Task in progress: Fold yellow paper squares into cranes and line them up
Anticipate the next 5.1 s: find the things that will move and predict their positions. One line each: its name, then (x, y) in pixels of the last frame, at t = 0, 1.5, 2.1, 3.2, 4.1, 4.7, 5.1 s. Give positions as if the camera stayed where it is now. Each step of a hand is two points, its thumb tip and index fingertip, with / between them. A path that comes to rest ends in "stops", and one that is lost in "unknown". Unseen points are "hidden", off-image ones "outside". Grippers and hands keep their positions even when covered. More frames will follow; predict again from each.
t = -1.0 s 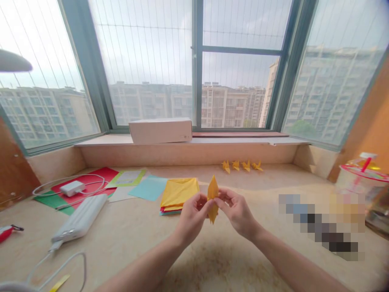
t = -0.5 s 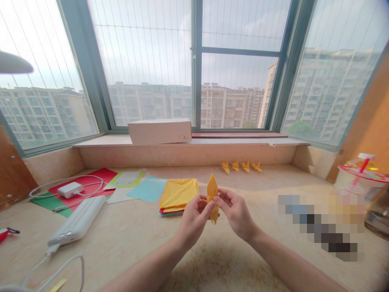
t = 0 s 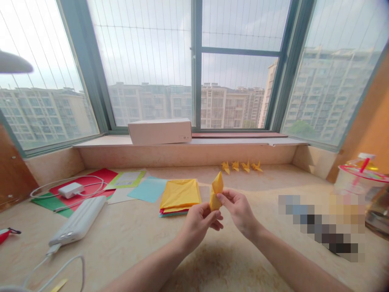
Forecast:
yellow origami crane: (216, 193) (213, 193) (211, 195) (210, 200) (209, 193) (211, 195) (213, 193)
left hand: (223, 210)/(219, 215) (216, 204)/(215, 206) (212, 200)/(210, 192) (212, 199)/(211, 199) (210, 198)/(204, 196) (212, 200)/(215, 199) (215, 202)/(219, 197)
right hand: (217, 195)/(214, 199) (218, 201)/(217, 200) (216, 203)/(215, 200) (214, 202)/(212, 203) (216, 202)/(215, 199) (215, 204)/(215, 202) (217, 202)/(217, 190)

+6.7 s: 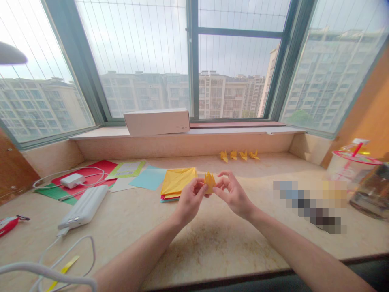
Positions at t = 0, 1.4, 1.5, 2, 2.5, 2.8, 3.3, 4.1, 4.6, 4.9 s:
yellow origami crane: (210, 182) (210, 183) (210, 183) (211, 181) (208, 186) (210, 188) (211, 189) stops
left hand: (210, 185)/(209, 183) (209, 185)/(213, 188) (210, 187)/(213, 189) (212, 186)/(208, 177) (209, 185)/(208, 184) (211, 188)/(208, 192) (210, 188)/(209, 186) (196, 175)/(203, 176) (207, 183)/(204, 181) (208, 184)/(209, 184)
right hand: (214, 188)/(217, 178) (218, 186)/(212, 189) (216, 188)/(212, 189) (216, 187)/(217, 177) (215, 188)/(213, 185) (214, 189)/(209, 184) (214, 190)/(208, 190) stops

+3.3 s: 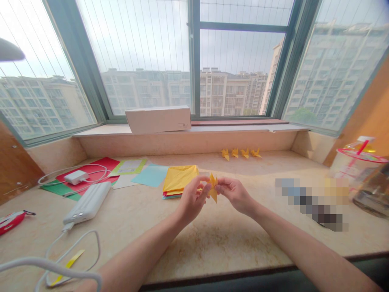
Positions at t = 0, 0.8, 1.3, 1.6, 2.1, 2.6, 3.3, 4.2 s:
left hand: (211, 185)/(211, 184) (198, 172)/(205, 174) (209, 180)/(205, 178) (210, 181)/(211, 182) (209, 183)/(211, 184) (217, 194)/(215, 190) (210, 182)/(205, 174) (216, 184)/(214, 190)
right hand: (215, 187)/(210, 187) (221, 187)/(212, 185) (217, 192)/(209, 187) (218, 191)/(210, 186) (217, 189)/(211, 186) (218, 184)/(216, 185) (217, 184)/(219, 181) (214, 183)/(213, 186)

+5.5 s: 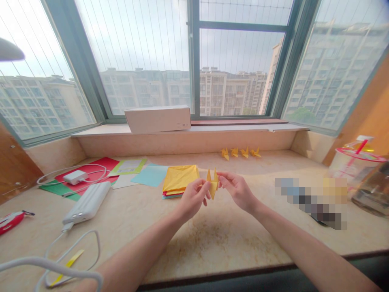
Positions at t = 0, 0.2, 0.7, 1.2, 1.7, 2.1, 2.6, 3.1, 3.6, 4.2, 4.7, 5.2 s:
yellow origami crane: (212, 184) (214, 186) (211, 189) (208, 188) (209, 193) (209, 194) (209, 195) (210, 196) (209, 195) (207, 193) (208, 194) (210, 189)
left hand: (212, 182)/(210, 192) (213, 185)/(213, 193) (218, 190)/(215, 195) (216, 185)/(214, 189) (217, 186)/(214, 189) (215, 185)/(214, 191) (215, 185)/(213, 193) (214, 186)/(213, 193) (215, 187)/(213, 196) (212, 184)/(211, 189) (213, 186)/(211, 191) (218, 187)/(213, 191)
right hand: (220, 178)/(214, 177) (219, 180)/(215, 177) (217, 186)/(218, 183) (217, 186)/(215, 185) (217, 186)/(215, 186) (217, 189)/(214, 187) (218, 186)/(214, 186) (218, 187)/(216, 189) (216, 188)/(217, 191) (214, 188)/(213, 189) (214, 187)/(215, 191) (215, 183)/(214, 186)

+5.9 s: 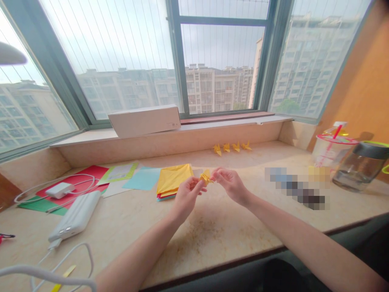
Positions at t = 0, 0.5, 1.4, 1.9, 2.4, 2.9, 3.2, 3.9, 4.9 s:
yellow origami crane: (206, 177) (210, 176) (211, 175) (214, 175) (207, 171) (208, 171) (210, 175) (207, 174) (215, 183)
left hand: (207, 180)/(205, 186) (205, 179)/(204, 183) (204, 178)/(203, 182) (207, 181)/(206, 185) (202, 177)/(197, 176) (205, 178)/(200, 171) (206, 179)/(203, 173) (203, 176)/(202, 182) (216, 191)/(216, 197)
right hand: (214, 174)/(212, 183) (216, 169)/(215, 175) (218, 167)/(215, 173) (221, 166)/(218, 168) (214, 176)/(215, 161) (211, 180)/(211, 173) (213, 175)/(212, 175) (215, 173)/(213, 173) (219, 167)/(217, 163)

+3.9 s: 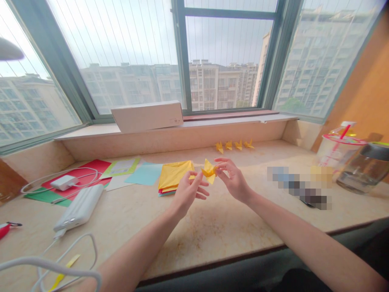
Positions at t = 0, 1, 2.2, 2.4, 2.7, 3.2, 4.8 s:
yellow origami crane: (209, 171) (216, 180) (207, 182) (208, 184) (208, 181) (207, 183) (205, 150)
left hand: (205, 173)/(204, 179) (217, 188)/(218, 194) (199, 174)/(198, 172) (201, 176)/(201, 174) (200, 172)/(201, 174) (202, 177)/(202, 179) (203, 185)/(205, 191)
right hand: (217, 171)/(214, 170) (221, 165)/(219, 161) (215, 173)/(211, 170) (211, 181)/(209, 184) (211, 178)/(209, 181) (211, 181)/(208, 183) (205, 148)/(206, 145)

